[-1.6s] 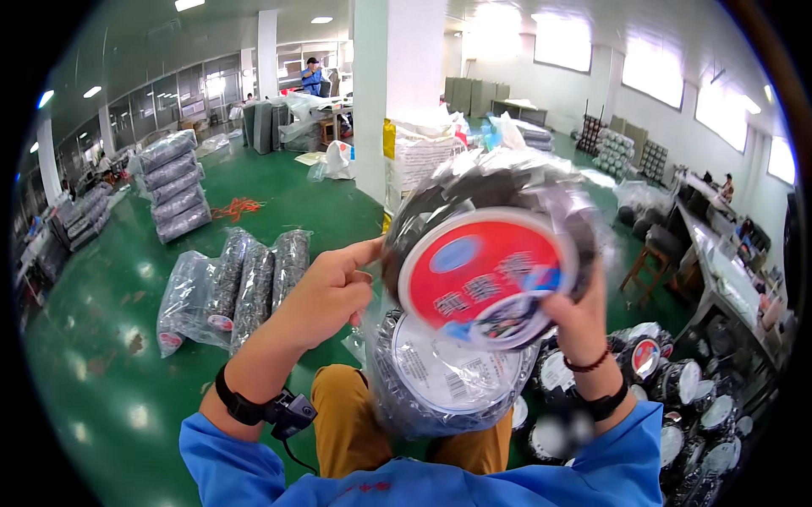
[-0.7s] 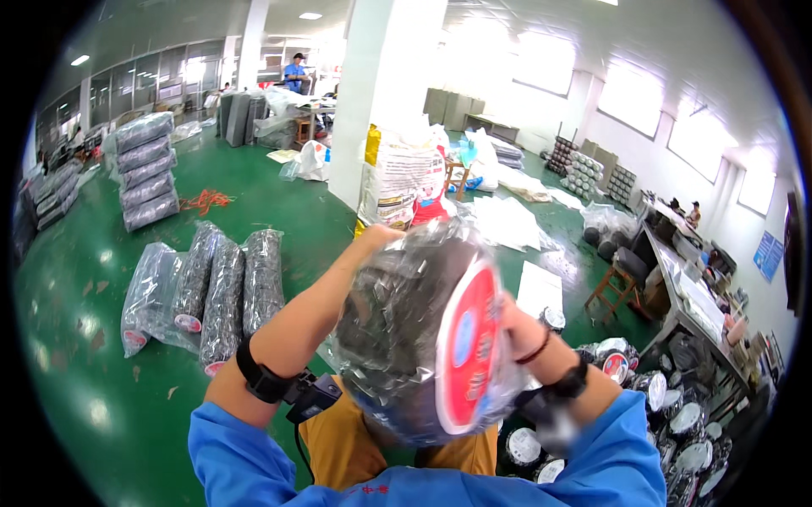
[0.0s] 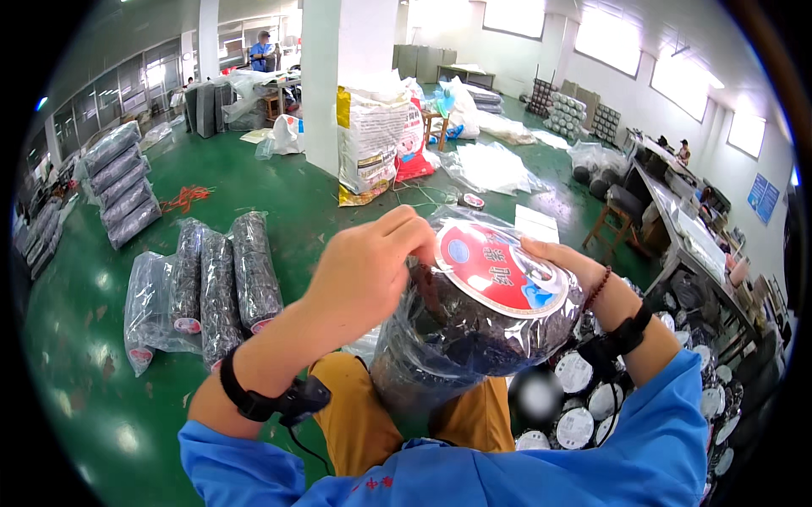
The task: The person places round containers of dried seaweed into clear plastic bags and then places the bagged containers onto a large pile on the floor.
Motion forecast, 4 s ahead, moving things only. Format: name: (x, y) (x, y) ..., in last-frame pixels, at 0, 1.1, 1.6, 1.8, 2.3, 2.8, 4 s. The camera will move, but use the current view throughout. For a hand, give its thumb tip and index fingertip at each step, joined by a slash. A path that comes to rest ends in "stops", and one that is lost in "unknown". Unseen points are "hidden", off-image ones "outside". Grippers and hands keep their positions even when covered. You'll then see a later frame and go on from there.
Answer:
round seaweed pack with red label: (488, 289) (489, 284) (531, 283) (502, 275) (453, 292) (467, 291) (468, 317)
clear plastic bag filled with seaweed packs: (438, 355) (460, 360) (487, 367) (481, 365) (465, 392) (460, 335) (473, 359)
left hand: (398, 258)/(422, 255) (428, 330)/(438, 323) (430, 332)/(432, 328) (437, 365)/(428, 333) (461, 375)/(473, 372) (466, 398)/(441, 405) (490, 344)/(504, 284)
right hand: (526, 240)/(503, 258) (573, 258)/(531, 300) (558, 375)/(578, 365) (533, 377)/(553, 366) (508, 403)/(518, 388) (543, 255)/(542, 243) (469, 226)/(475, 223)

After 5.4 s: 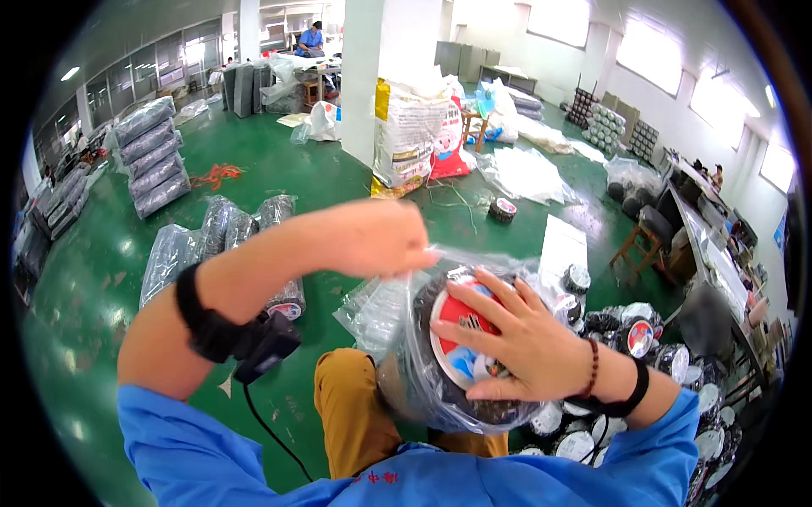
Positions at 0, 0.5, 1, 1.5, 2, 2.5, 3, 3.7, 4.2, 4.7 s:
round seaweed pack with red label: (472, 336) (432, 317) (455, 335) (483, 345) (468, 341) (471, 352) (475, 373) (471, 361) (473, 349) (466, 348)
clear plastic bag filled with seaweed packs: (450, 361) (431, 341) (451, 356) (490, 362) (464, 359) (467, 368) (470, 388) (465, 375) (469, 366) (461, 366)
left hand: (420, 267)/(395, 271) (395, 164)/(377, 201) (439, 270)/(460, 291) (414, 271)/(436, 274) (396, 258)/(420, 262) (470, 301)/(477, 318) (481, 365)/(496, 347) (479, 340)/(486, 329) (464, 323)/(474, 317) (448, 367)/(429, 373)
right hand: (469, 394)/(441, 327) (412, 380)/(385, 317) (421, 395)/(410, 323) (602, 354)/(644, 286) (553, 300)/(520, 313) (528, 288)/(495, 301) (450, 343)/(433, 317) (489, 357)/(500, 347) (465, 344)/(478, 328) (483, 313)/(490, 318)

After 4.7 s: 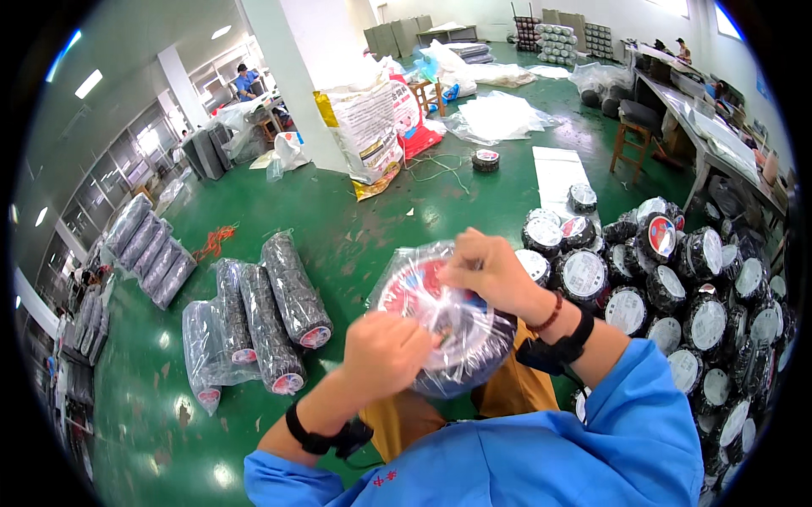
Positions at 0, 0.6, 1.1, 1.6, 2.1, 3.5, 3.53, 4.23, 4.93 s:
round seaweed pack with red label: (440, 317) (458, 380) (442, 348) (450, 351) (441, 346) (443, 338) (445, 340) (171, 306) (266, 305)
clear plastic bag filled with seaweed packs: (441, 336) (457, 386) (447, 360) (455, 366) (446, 361) (447, 353) (449, 352) (205, 270) (245, 273)
left hand: (430, 341)/(410, 353) (441, 426)/(432, 428) (438, 354)/(444, 328) (437, 346)/(426, 342) (425, 345)/(410, 335) (412, 346)/(398, 321) (415, 347)/(404, 319) (175, 311)/(170, 316) (424, 357)/(421, 356)
right hand: (446, 276)/(456, 278) (480, 367)/(495, 366) (439, 343)/(420, 321) (463, 312)/(461, 308) (455, 325)/(430, 308) (423, 315)/(427, 302) (422, 316)/(424, 303) (494, 289)/(496, 291) (495, 314)/(499, 312)

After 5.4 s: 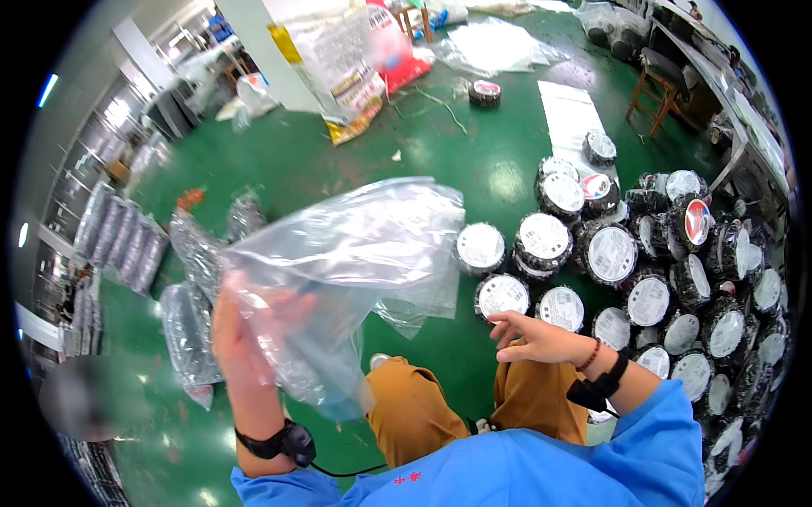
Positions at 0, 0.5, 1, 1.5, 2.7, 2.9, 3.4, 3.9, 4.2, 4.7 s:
clear plastic bag: (343, 266) (189, 383) (346, 374) (492, 332) (391, 85) (377, 21) (444, 137) (496, 294) stops
round seaweed pack with red label: hidden hidden hidden hidden hidden hidden hidden (584, 397) (636, 355) (641, 458)
right hand: (499, 354)/(491, 324) (396, 354)/(378, 329) (514, 323)/(507, 334) (492, 377)/(509, 388) (631, 156)/(632, 74) (582, 257)/(584, 218) (572, 295)/(568, 279) (587, 395)/(595, 398) (617, 386)/(646, 362) (602, 448)/(636, 393)

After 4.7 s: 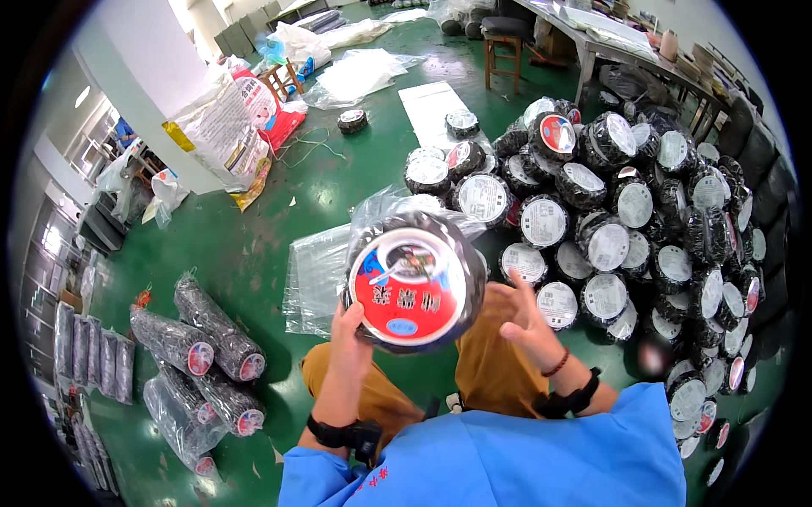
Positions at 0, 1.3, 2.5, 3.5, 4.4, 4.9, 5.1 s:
clear plastic bag: (393, 213) (579, 102) (483, 336) (481, 326) (466, 332) (475, 292) (468, 290)
round seaweed pack with red label: (414, 281) (603, 74) (458, 341) (474, 334) (464, 333) (465, 318) (465, 312)
left hand: (354, 305)/(369, 284) (541, 415)/(567, 392) (475, 328)/(476, 327) (472, 312)/(472, 301) (456, 342)/(463, 336) (471, 307)/(481, 291) (429, 277)/(436, 272)
right hand: (492, 339)/(503, 279) (560, 139)/(604, 118) (487, 340)/(471, 331) (480, 345)/(481, 312) (458, 355)/(443, 335) (473, 319)/(468, 317) (508, 271)/(497, 264)

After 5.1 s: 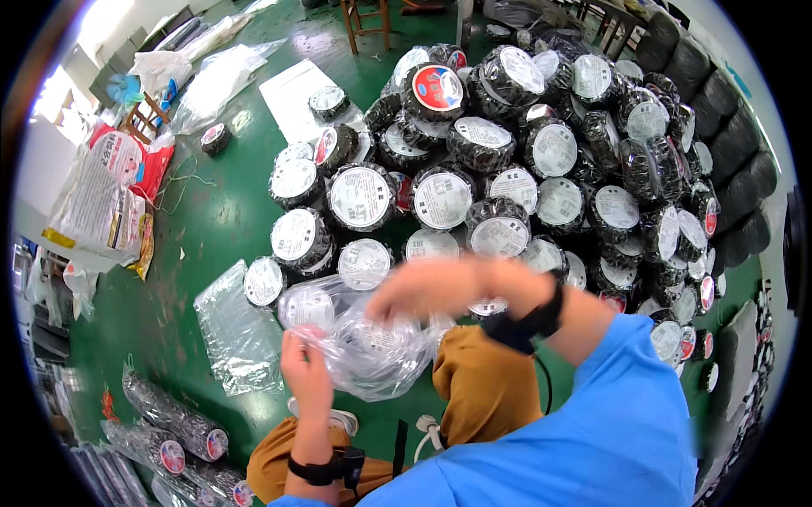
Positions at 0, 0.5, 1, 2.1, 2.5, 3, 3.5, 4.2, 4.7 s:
clear plastic bag: (368, 340) (377, 318) (371, 321) (398, 309) (398, 296) (382, 292) (386, 301) (331, 328) (375, 355)
round seaweed pack with red label: (499, 232) (500, 242) (401, 323) (390, 296) hidden hidden hidden hidden hidden
round seaweed pack with red label: (443, 199) (443, 199) (443, 199) (441, 203) (404, 314) (398, 286) hidden hidden hidden
round seaweed pack with red label: (359, 198) (359, 198) (359, 198) (359, 198) (359, 198) (377, 208) (419, 262) (399, 301) hidden
round seaweed pack with red label: (488, 304) (488, 304) (488, 304) (488, 304) (488, 304) hidden hidden (473, 307) (496, 154)
left hand: (314, 344)/(320, 334) (328, 328)/(331, 308) (394, 347)/(389, 306) (340, 326)/(337, 290) (373, 325)/(378, 285) (314, 324)/(319, 272) (334, 305)/(333, 252) (235, 365)/(155, 291) (295, 400)/(236, 304)
right hand: (411, 306)/(395, 297) (514, 244)/(515, 207) (420, 325)/(401, 306) (463, 213)/(474, 207) (434, 325)/(425, 292) (399, 204)/(410, 178) (462, 296)/(467, 256) (482, 292)/(494, 280) (524, 249)/(554, 185)

